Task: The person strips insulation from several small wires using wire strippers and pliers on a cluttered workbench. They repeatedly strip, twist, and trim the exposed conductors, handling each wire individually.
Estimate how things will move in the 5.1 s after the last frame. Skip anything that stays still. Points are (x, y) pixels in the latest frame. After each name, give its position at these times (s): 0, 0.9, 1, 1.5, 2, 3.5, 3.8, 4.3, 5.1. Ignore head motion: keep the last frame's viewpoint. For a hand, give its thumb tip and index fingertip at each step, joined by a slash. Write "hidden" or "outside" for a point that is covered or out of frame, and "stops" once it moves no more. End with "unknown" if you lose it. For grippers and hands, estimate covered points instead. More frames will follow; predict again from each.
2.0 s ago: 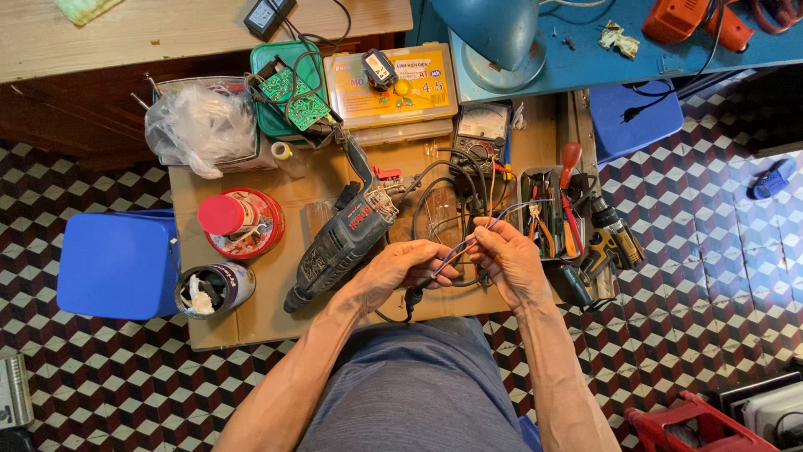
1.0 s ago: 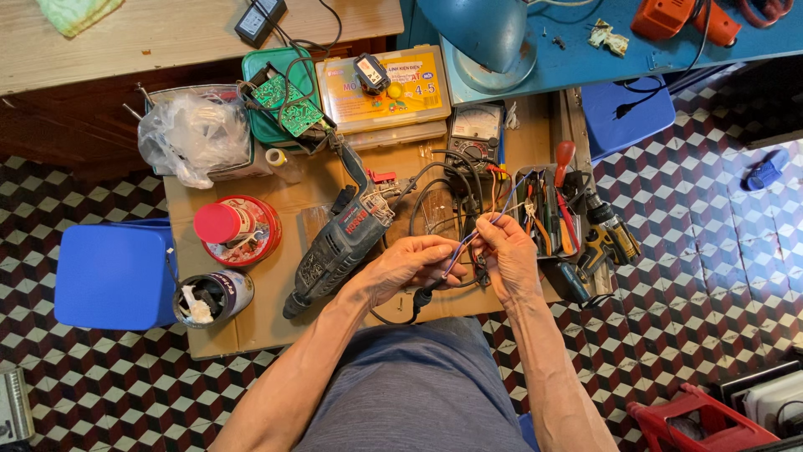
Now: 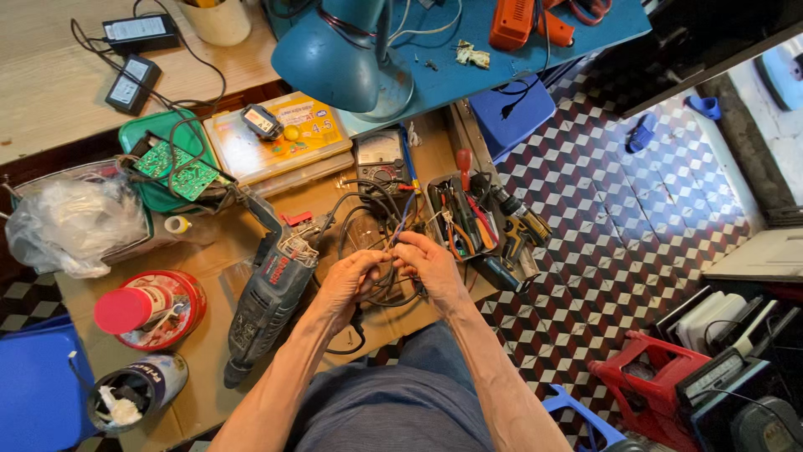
black power cord with blue and brown wire ends: (390, 249) (384, 226) (383, 226) (373, 243) (381, 241) (386, 237) (394, 231) (391, 223) (391, 223)
orange-handled cutting pliers: (455, 234) (455, 234) (455, 234) (455, 234) (455, 234) (472, 247) (471, 254) (469, 240) (440, 242)
left hand: (377, 254)/(387, 259) (381, 237)/(388, 234) (381, 238)/(387, 236) (367, 242)/(371, 240) (373, 239)/(378, 233) (385, 246)/(388, 247) (394, 245)/(396, 243) (388, 243)/(383, 236) (383, 239)/(386, 238)
right hand: (403, 250)/(401, 240) (534, 218)/(525, 220) (538, 216)/(529, 217) (537, 232)/(530, 235) (540, 253)/(534, 254) (462, 250)/(471, 247) (459, 250)/(469, 262) (469, 254)/(481, 251) (447, 253)/(442, 248)

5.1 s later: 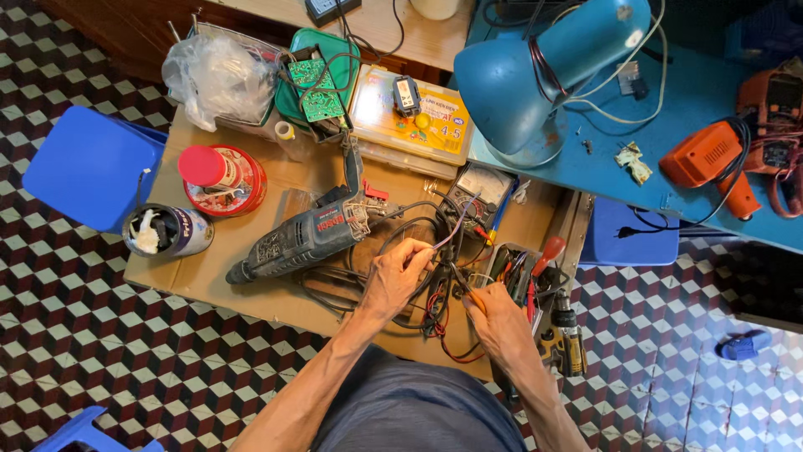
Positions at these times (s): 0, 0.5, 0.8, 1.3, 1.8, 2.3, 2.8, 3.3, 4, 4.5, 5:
black power cord with blue and brown wire ends: (442, 244) (440, 251) (440, 255) (441, 262) (419, 255) (425, 255) (445, 260) (453, 262) (454, 267) (456, 269) (458, 274)
orange-handled cutting pliers: (470, 294) (453, 291) (449, 294) (464, 292) (536, 301) (521, 292) stops
green-handled utility knife: hidden hidden hidden hidden hidden hidden (503, 331) (473, 334) (468, 332) (469, 332) (504, 329)
left hand: (425, 252)/(428, 253) (427, 259)/(429, 261) (423, 262)/(426, 263) (424, 268)/(426, 267) (406, 263)/(412, 265) (411, 266)/(416, 270) (433, 270)/(437, 270) (437, 274)/(440, 274) (435, 280)/(441, 281) (439, 282)/(445, 285) (443, 290)/(453, 287)
right hand: (470, 305)/(469, 297) (462, 293)/(451, 272) (463, 299)/(452, 271) (452, 300)/(448, 274) (486, 302)/(500, 298) (503, 300)/(518, 297) (509, 302)/(485, 296) (462, 300)/(453, 270) (452, 303)/(447, 274) (454, 302)/(451, 275) (490, 287)/(485, 260)

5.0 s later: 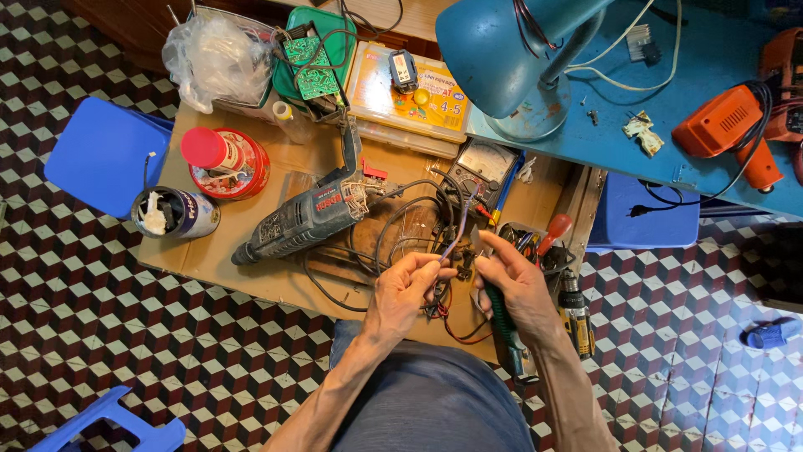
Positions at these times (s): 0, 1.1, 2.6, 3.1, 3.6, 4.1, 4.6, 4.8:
black power cord with blue and brown wire ends: (449, 250) (450, 251) (435, 259) stops
green-handled utility knife: (498, 305) (464, 316) (465, 319) (459, 325) (451, 333) (458, 328) stops
left hand: (433, 266)/(445, 264) (434, 266)/(442, 266) (419, 263)/(419, 261) (423, 264)/(423, 262) (419, 266)/(419, 261) (426, 272)/(426, 264) (426, 266)/(435, 267) (426, 264)/(436, 268)
right hand: (482, 262)/(479, 236) (446, 281)/(444, 259) (458, 270)/(440, 261) (442, 280)/(430, 259) (433, 287)/(425, 270) (439, 283)/(434, 265) (437, 285)/(433, 260) (435, 285)/(428, 259)

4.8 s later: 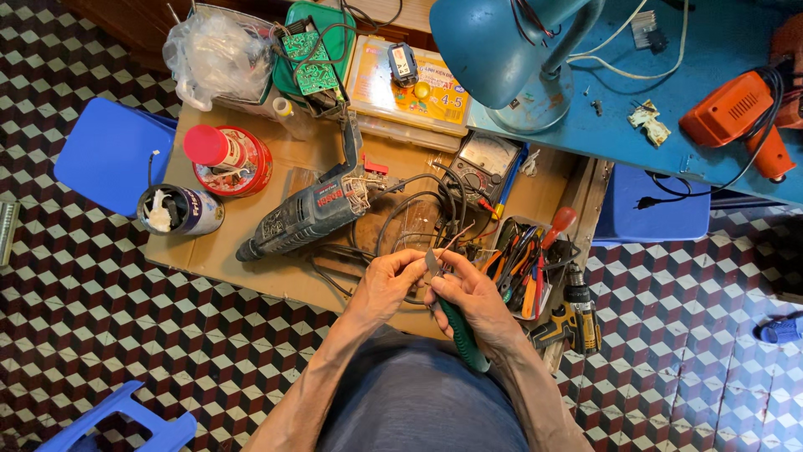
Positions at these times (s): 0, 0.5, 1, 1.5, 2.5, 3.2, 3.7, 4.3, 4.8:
left hand: (427, 260)/(438, 263) (422, 269)/(433, 270) (423, 273)/(433, 272) (428, 277)/(441, 280) (424, 288)/(441, 280) (426, 276)/(440, 268) (428, 273)/(444, 280) (428, 285)/(440, 298) (426, 291)/(443, 292)

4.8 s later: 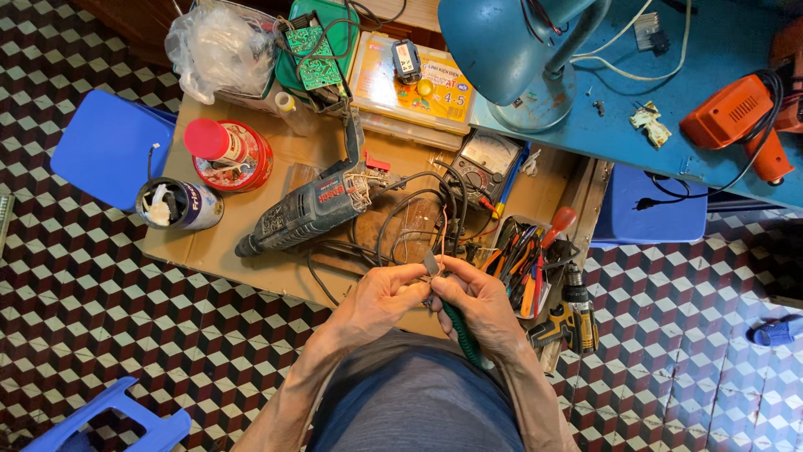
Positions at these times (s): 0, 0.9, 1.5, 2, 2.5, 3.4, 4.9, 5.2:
green-handled utility knife: (458, 321) (471, 326) (482, 323) (476, 321) (528, 321) (458, 315) stops
left hand: (427, 287)/(443, 289) (427, 276)/(441, 276) (426, 273)/(436, 271) (433, 277)/(446, 270) (410, 269)/(425, 267) (432, 255)/(445, 255) (425, 266)/(432, 266) (427, 267)/(433, 269)
right hand: (439, 281)/(428, 259) (456, 274)/(428, 262) (450, 275)/(449, 261) (459, 260)/(453, 264) (520, 258)/(514, 261) (442, 277)/(439, 243) (445, 270)/(432, 258) (446, 269)/(433, 257)

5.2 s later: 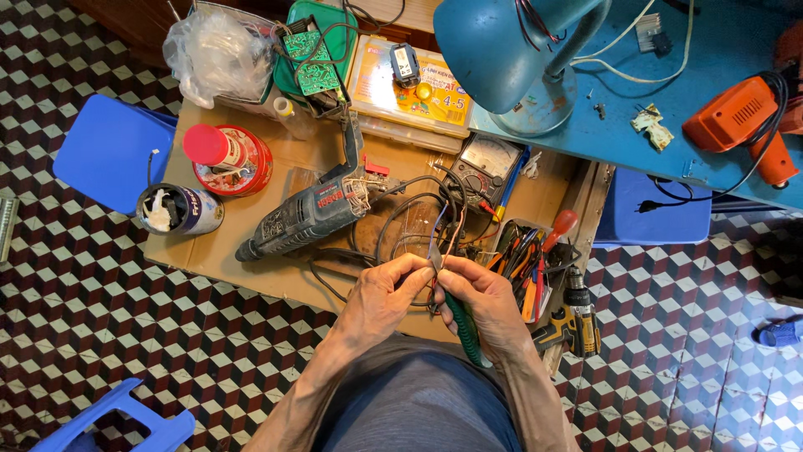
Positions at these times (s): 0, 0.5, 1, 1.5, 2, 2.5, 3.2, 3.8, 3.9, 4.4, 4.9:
black power cord with blue and brown wire ends: (442, 256) (438, 268) (438, 269) (446, 260) (441, 266) (439, 267) (437, 258) (447, 259) (449, 260) (443, 246) (417, 222)
green-handled utility knife: (460, 316) (467, 311) (467, 312) (465, 316) (462, 319) (462, 323) (481, 311) (487, 292) (489, 289) (538, 277) (445, 328)
left hand: (427, 272)/(434, 274) (423, 282)/(434, 285) (421, 286)/(430, 285) (434, 270)/(440, 272) (428, 280)/(428, 283) (425, 285)/(424, 291) (422, 270)/(426, 276) (436, 264)/(440, 269) (438, 267)/(438, 272) (426, 259)/(437, 262) (413, 200)/(426, 198)
right hand: (447, 274)/(434, 261) (458, 270)/(444, 259) (457, 269)/(443, 261) (456, 272)/(442, 261) (452, 275)/(439, 267) (451, 279)/(437, 268) (461, 261)/(459, 247) (456, 265)/(455, 264) (461, 260)/(465, 261) (519, 256)/(521, 259) (415, 278)/(412, 275)

